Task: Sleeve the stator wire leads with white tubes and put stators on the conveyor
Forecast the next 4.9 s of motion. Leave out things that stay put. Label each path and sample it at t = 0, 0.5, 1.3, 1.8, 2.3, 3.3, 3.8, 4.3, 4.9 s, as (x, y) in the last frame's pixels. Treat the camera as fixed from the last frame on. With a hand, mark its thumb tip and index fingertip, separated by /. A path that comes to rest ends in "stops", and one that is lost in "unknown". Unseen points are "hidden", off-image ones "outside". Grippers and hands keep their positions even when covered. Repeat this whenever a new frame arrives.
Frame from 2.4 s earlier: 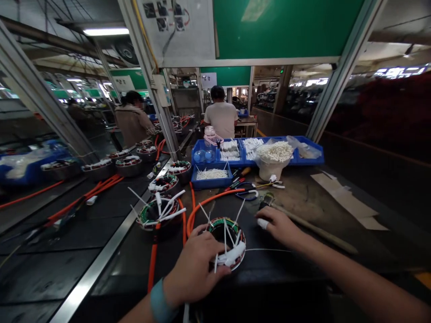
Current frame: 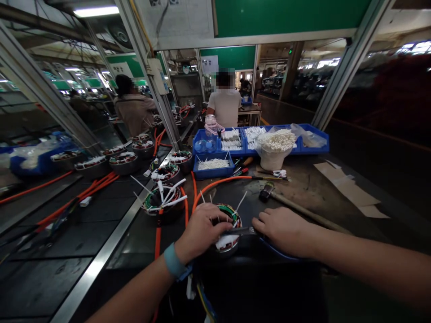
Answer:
blue-handled scissors: (261, 234) (265, 225) (236, 210) (232, 210) (261, 223) (266, 214) (242, 208) stops
bunch of cut zip tie ends: hidden (238, 198) (210, 194) (204, 198) (200, 223) (186, 189) hidden hidden hidden
left hand: (232, 224)/(232, 225) (241, 205)/(244, 191) (213, 201)/(216, 202) (204, 208)/(211, 202) (208, 233)/(216, 215) (189, 181)/(194, 188) (211, 179)/(216, 181) (231, 236)/(233, 225) (240, 241)/(244, 220)
right hand: (265, 229)/(258, 228) (267, 223)/(256, 216) (239, 205)/(235, 204) (239, 207)/(233, 205) (267, 218)/(255, 215) (266, 218)/(262, 209) (241, 187)/(237, 184) (245, 173)/(246, 172) (278, 165)/(268, 168)

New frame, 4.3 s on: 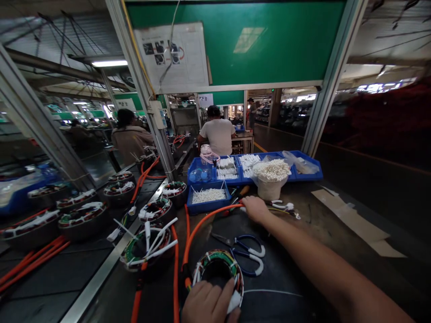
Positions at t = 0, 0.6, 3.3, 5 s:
wired stator with orange cable: (218, 284) (223, 285) (216, 290) (134, 257)
left hand: (232, 303)/(235, 283) (245, 315)/(247, 279) (196, 288)/(206, 291) unknown
right hand: (244, 206)/(245, 205) (279, 211)/(269, 213) outside (123, 267)/(124, 256)

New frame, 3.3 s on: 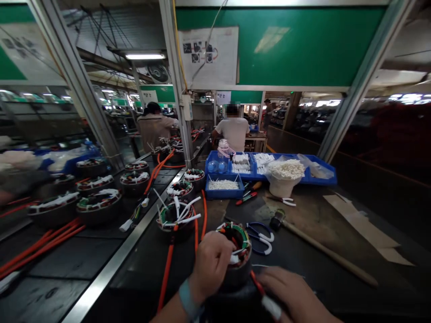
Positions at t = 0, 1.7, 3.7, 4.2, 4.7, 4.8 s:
wired stator with orange cable: (232, 254) (166, 221) (170, 217) stops
wired stator with orange cable: (176, 222) hidden hidden (246, 219) (245, 230) (244, 231)
long white zip tie: (263, 266) hidden (312, 282) (309, 262) (307, 247) (306, 244)
right hand: (269, 312)/(253, 293) (159, 226)/(158, 218) (301, 272)/(298, 275) unknown

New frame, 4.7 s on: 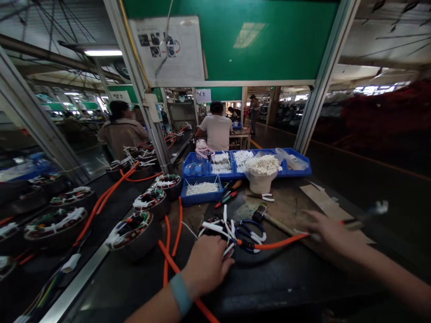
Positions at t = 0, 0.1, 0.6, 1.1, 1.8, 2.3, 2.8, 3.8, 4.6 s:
long white zip tie: (279, 246) (279, 244) (236, 226) (238, 226) (250, 273) (245, 270) (238, 252) (237, 266) (244, 253)
left hand: (230, 260)/(228, 250) (230, 258)/(228, 250) (231, 260)/(231, 250) (227, 249)/(231, 252) (207, 259)/(204, 236) (218, 260)/(219, 245) (231, 247)/(236, 246) (234, 260)/(239, 259) (229, 276)/(223, 257)

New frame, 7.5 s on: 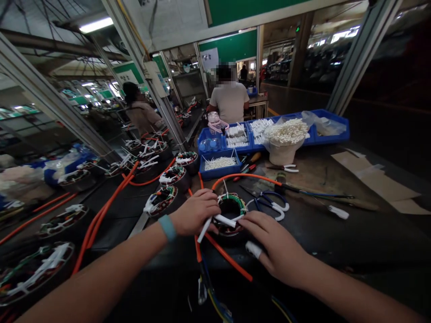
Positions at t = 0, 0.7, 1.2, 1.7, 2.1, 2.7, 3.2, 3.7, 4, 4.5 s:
wired stator with orange cable: (229, 217) (227, 226) (229, 227) (227, 225) (228, 219) (226, 221) (226, 222) (224, 223) stops
left hand: (223, 234)/(223, 219) (227, 241)/(229, 217) (222, 240)/(228, 218) (230, 242)/(231, 226) (233, 227)/(233, 222) (236, 247)/(230, 230) (236, 248)/(229, 233) (212, 256)/(225, 225) (209, 251)/(224, 223) (211, 251)/(225, 224)
right hand: (263, 246)/(238, 223) (257, 251)/(238, 241) (240, 258)/(226, 243) (243, 235)/(229, 229) (247, 227)/(234, 229) (242, 237)/(233, 234) (245, 234)/(230, 231) (245, 247)/(230, 237) (247, 238)/(229, 235) (239, 244)/(226, 240)

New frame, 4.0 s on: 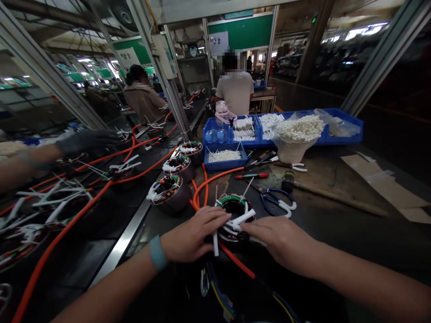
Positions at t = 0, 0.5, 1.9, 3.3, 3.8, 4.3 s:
white sleeve tube: hidden hidden hidden hidden (266, 182) (253, 217)
left hand: (215, 244)/(234, 218) (218, 244)/(236, 219) (238, 229)/(239, 227) unknown
right hand: (260, 235)/(240, 230) (250, 240)/(236, 236) (251, 232)/(244, 228) (259, 130)/(261, 131) (271, 187)/(267, 181) (266, 215)/(248, 218)

